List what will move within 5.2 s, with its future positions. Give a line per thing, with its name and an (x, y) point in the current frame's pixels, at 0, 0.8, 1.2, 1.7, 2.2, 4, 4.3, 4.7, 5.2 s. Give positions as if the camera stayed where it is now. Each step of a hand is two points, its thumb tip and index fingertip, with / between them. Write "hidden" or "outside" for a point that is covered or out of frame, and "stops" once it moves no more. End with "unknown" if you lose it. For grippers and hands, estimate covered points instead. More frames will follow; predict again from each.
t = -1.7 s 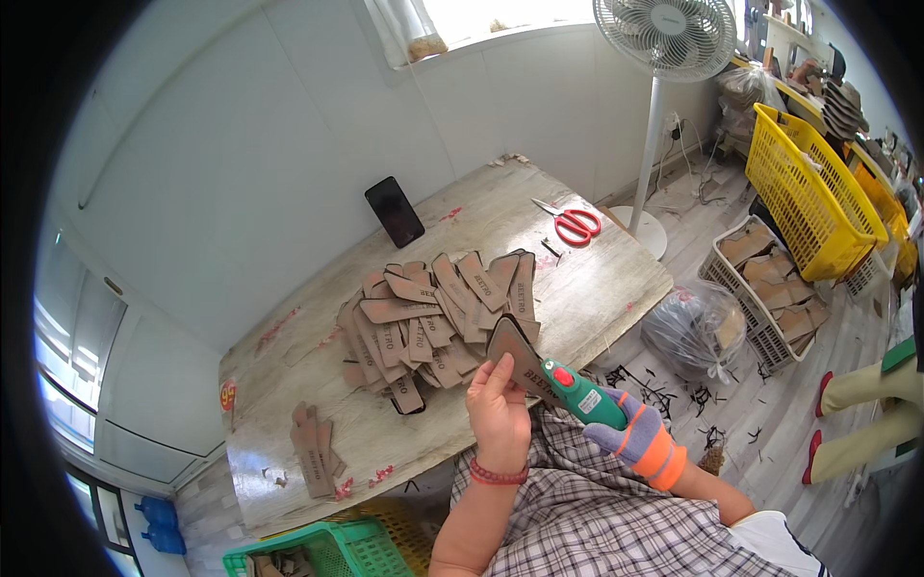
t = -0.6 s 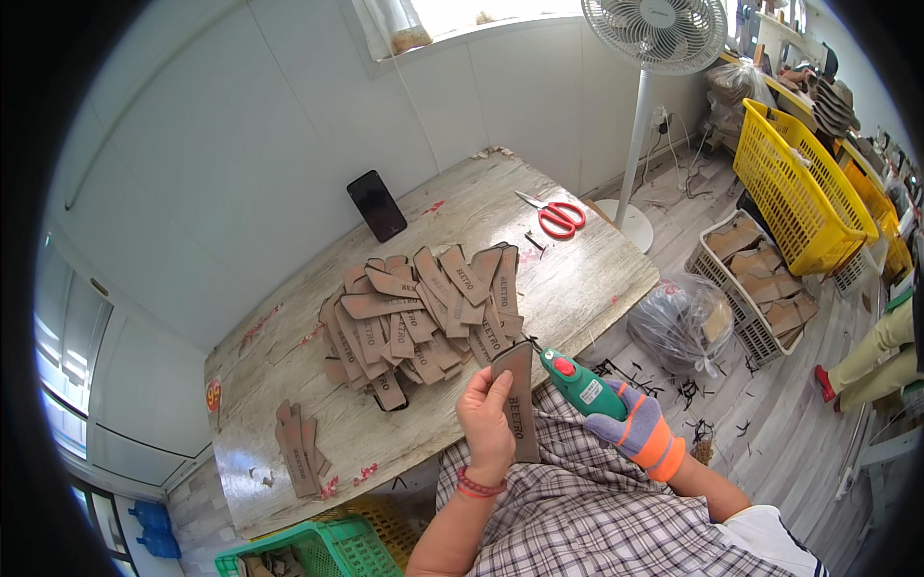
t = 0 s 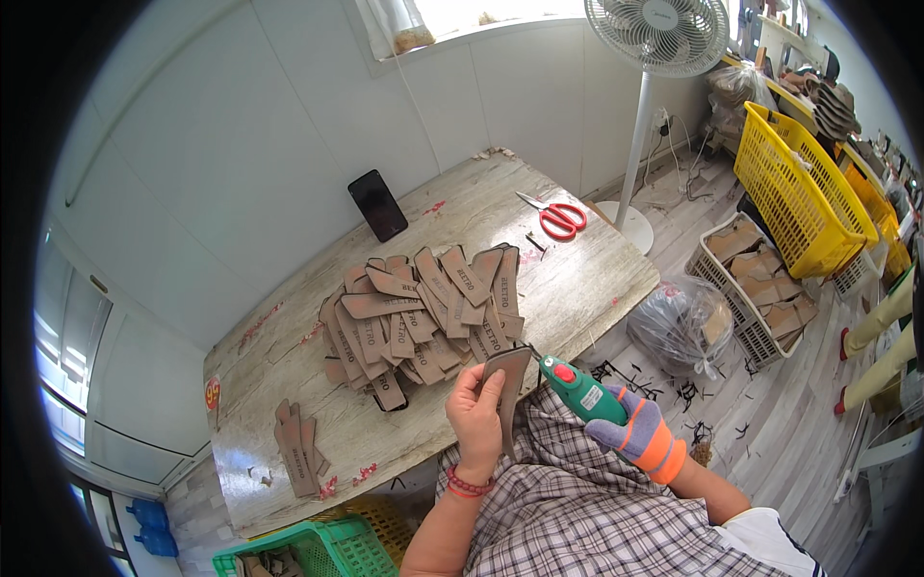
green electric cutter: (582, 394) (584, 406) (581, 411) (571, 416) (569, 406) (560, 384) (562, 389) (563, 393) (569, 406)
brown printed fabric piece: (508, 389) (494, 387) (493, 392) (504, 411) (290, 457) stops
brown printed fabric piece: (370, 339) (370, 339) (370, 339) (370, 339) (370, 339) (522, 393) (497, 400) (479, 394) (471, 391)
left hand: (497, 373)/(500, 367) (491, 380)/(489, 377) (490, 387)/(488, 381) (507, 404)/(504, 402) (317, 399)/(311, 401) (504, 380)/(502, 376) (483, 381)/(485, 372) (474, 379)/(476, 371) (468, 383)/(469, 381)
right hand: (586, 429)/(591, 395) (594, 441)/(594, 406) (596, 446)/(594, 410) (587, 449)/(583, 409) (577, 438)/(580, 410) (563, 422)/(569, 384) (569, 427)/(574, 388) (571, 432)/(575, 390) (580, 444)/(579, 400)

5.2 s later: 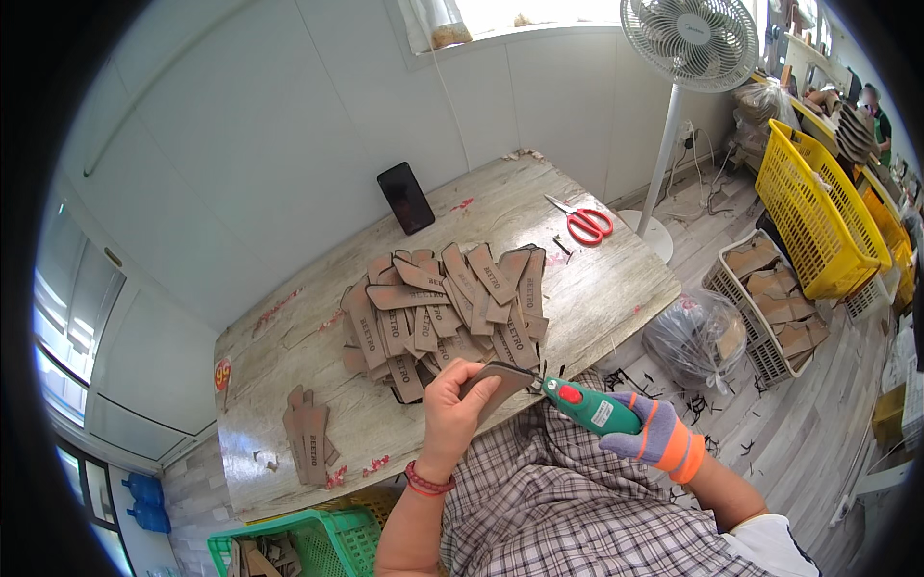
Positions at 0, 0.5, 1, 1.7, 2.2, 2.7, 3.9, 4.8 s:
green electric cutter: (591, 408) (591, 416) (583, 418) (581, 411) (565, 401) (575, 389) (590, 389) (591, 407)
brown printed fabric piece: (500, 387) (500, 392) (516, 408) (316, 440) stops
brown printed fabric piece: (404, 297) (404, 297) (404, 297) (404, 297) (403, 314) (512, 355) (512, 402) (499, 388)
left hand: (494, 380)/(494, 378) (500, 389)/(495, 385) (516, 406)/(513, 402) (371, 335)/(362, 346) (375, 314)/(369, 316) (482, 341)/(475, 338) (507, 367)/(508, 358) (498, 379)/(490, 366)
right hand: (600, 446)/(601, 403) (603, 455)/(601, 412) (595, 452)/(591, 410) (589, 443)/(594, 411) (572, 435)/(578, 401) (575, 425)/(583, 387) (593, 427)/(597, 393) (600, 441)/(601, 406)

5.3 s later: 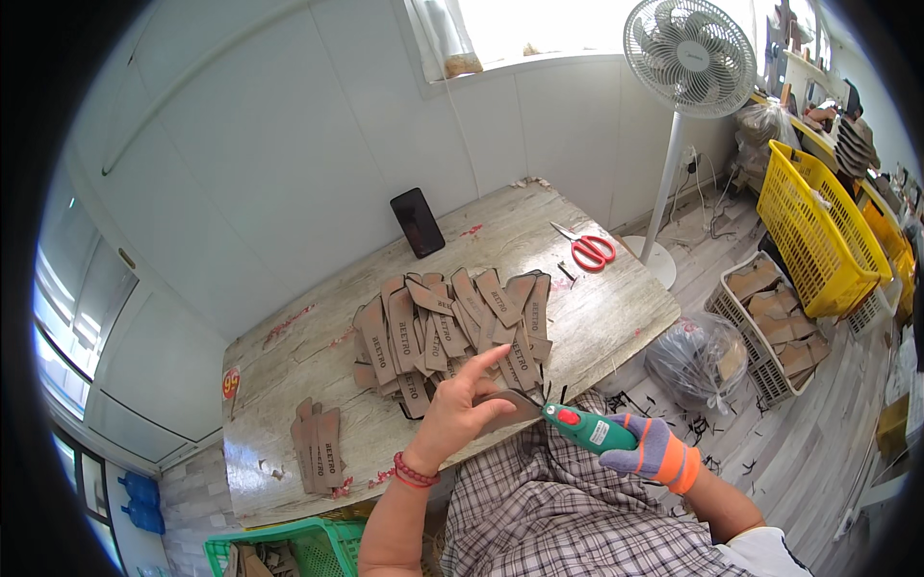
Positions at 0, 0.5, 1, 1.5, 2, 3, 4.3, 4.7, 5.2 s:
green electric cutter: (589, 430) (573, 430) (581, 428) (569, 423) (569, 408) (583, 404) (586, 426) (583, 433) (582, 420)
brown printed fabric piece: (507, 410) (486, 430) (328, 451) stops
brown printed fabric piece: (375, 342) (375, 342) (375, 342) (381, 327) (502, 381) (540, 411) (497, 404) (504, 413) (468, 367)
left hand: (509, 406)/(505, 351) (481, 419)/(463, 354) (380, 339)/(371, 341) (387, 321)/(374, 320) (479, 373)/(478, 375) (520, 393)/(521, 391) (496, 402)/(493, 397) (508, 415)/(503, 409) (443, 367)/(435, 360)
right hand: (600, 460)/(599, 426) (584, 459)/(584, 427) (588, 457)/(590, 432) (577, 453)/(580, 426) (571, 443)/(579, 411) (586, 439)/(590, 407) (596, 463)/(594, 420) (594, 468)/(591, 425) (586, 455)/(588, 419)

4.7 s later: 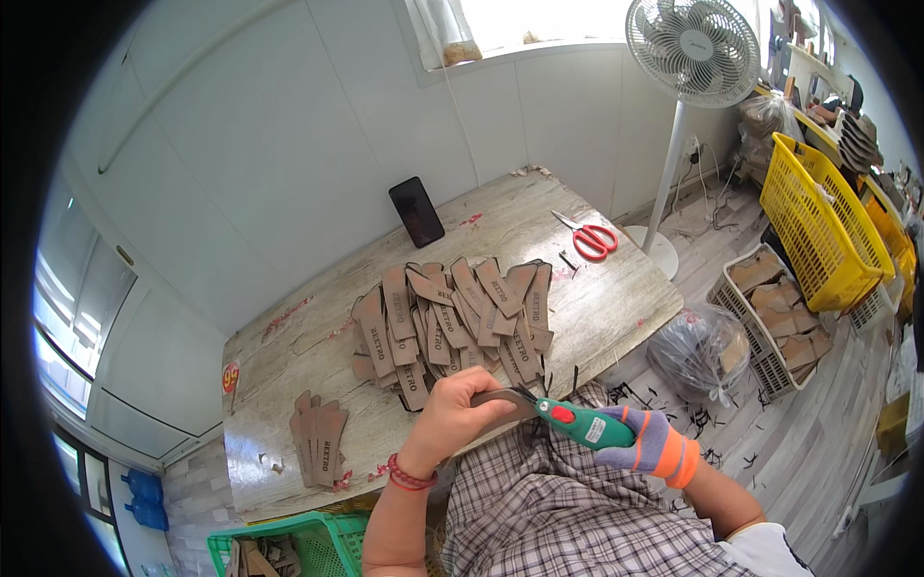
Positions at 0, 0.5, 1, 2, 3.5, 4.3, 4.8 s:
green electric cutter: (585, 426) (583, 413) (573, 422) (566, 415) (580, 402) (588, 395) (593, 391)
brown printed fabric piece: (502, 408) (465, 360) (463, 376) (391, 402) (330, 428) stops
brown printed fabric piece: (375, 333) (375, 333) (375, 333) (375, 333) (520, 374) (539, 365) (545, 391)
left hand: (508, 407)/(503, 401) (442, 358)/(434, 352) (495, 392)/(496, 389) (423, 405)/(421, 404) (495, 360)/(490, 353) (529, 366)/(527, 368) (531, 380)/(531, 374)
right hand: (595, 462)/(593, 418) (588, 448)/(589, 412) (578, 455)/(587, 420) (569, 446)/(577, 412) (579, 435)/(589, 406) unknown

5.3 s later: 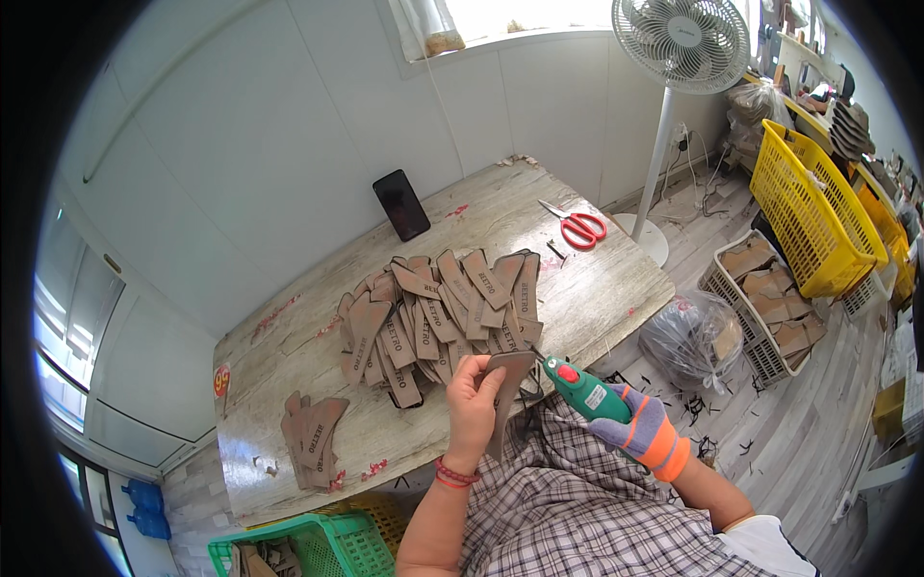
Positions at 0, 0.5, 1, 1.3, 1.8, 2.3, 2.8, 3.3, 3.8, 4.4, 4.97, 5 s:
green electric cutter: (585, 394) (586, 406) (591, 413) (589, 415) (582, 415) (577, 418) (563, 412) (562, 388) (575, 384) (582, 385) (584, 395) (583, 396)
brown printed fabric piece: (507, 387) (498, 385) (498, 389) (503, 391) (512, 405) (295, 441) (318, 436) stops
brown printed fabric piece: (364, 332) (364, 332) (364, 332) (364, 332) (364, 332) (364, 332) (371, 325) (494, 360) (517, 355) (532, 398) (504, 386) (502, 386)
left hand: (500, 369)/(502, 369) (493, 378)/(491, 374) (495, 384)/(489, 381) (501, 386)/(494, 383) (513, 399)/(506, 396) (333, 399)/(327, 395) (378, 327)/(362, 315) (472, 349)/(465, 346) (508, 355)/(505, 355) (514, 375)/(517, 370) (497, 374)/(500, 370) (496, 374)/(498, 371)
right hand: (589, 428)/(594, 394) (595, 439)/(597, 404) (603, 444)/(604, 411) (600, 447)/(603, 412) (595, 447)/(593, 410) (585, 448)/(587, 422) (571, 442)/(576, 413) (565, 422)/(573, 392) (577, 418)/(583, 388) (585, 421)/(590, 388) (588, 431)/(593, 396) (588, 432)/(593, 396)

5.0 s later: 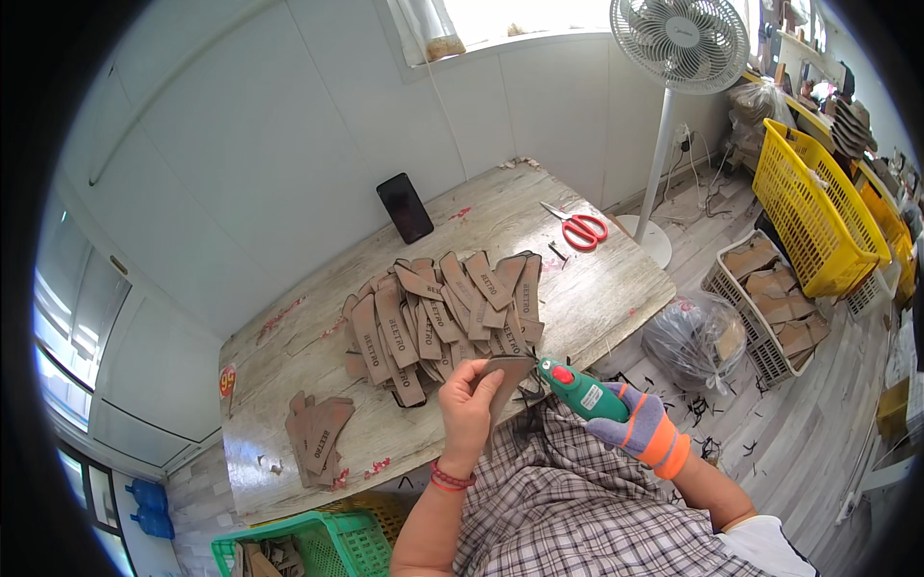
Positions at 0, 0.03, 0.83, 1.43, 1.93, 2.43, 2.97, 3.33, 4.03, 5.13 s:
green electric cutter: (583, 394) (583, 394) (583, 410) (588, 413) (586, 415) (562, 413) (572, 412) (565, 412) (553, 391) (580, 382)
brown printed fabric piece: (504, 384) (502, 384) (499, 390) (506, 393) (506, 397) (506, 415) (322, 434) stops
brown printed fabric piece: hidden hidden hidden hidden hidden hidden hidden (376, 318) (494, 375) (545, 397)
left hand: (498, 372)/(500, 368) (497, 373)/(499, 369) (498, 384)/(491, 381) (504, 386)/(499, 385) (506, 390)/(501, 389) (498, 405)/(493, 405) (365, 340)/(354, 340) (381, 310)/(372, 316) (467, 363)/(464, 350) (525, 378)/(526, 372)
right hand: (587, 429)/(593, 394) (587, 430)/(593, 395) (592, 442)/(595, 407) (599, 444)/(600, 412) (596, 445)/(597, 414) (577, 443)/(578, 412) (580, 440)/(584, 417) (571, 439)/(577, 412) (556, 422)/(567, 397) (581, 414)/(588, 389)

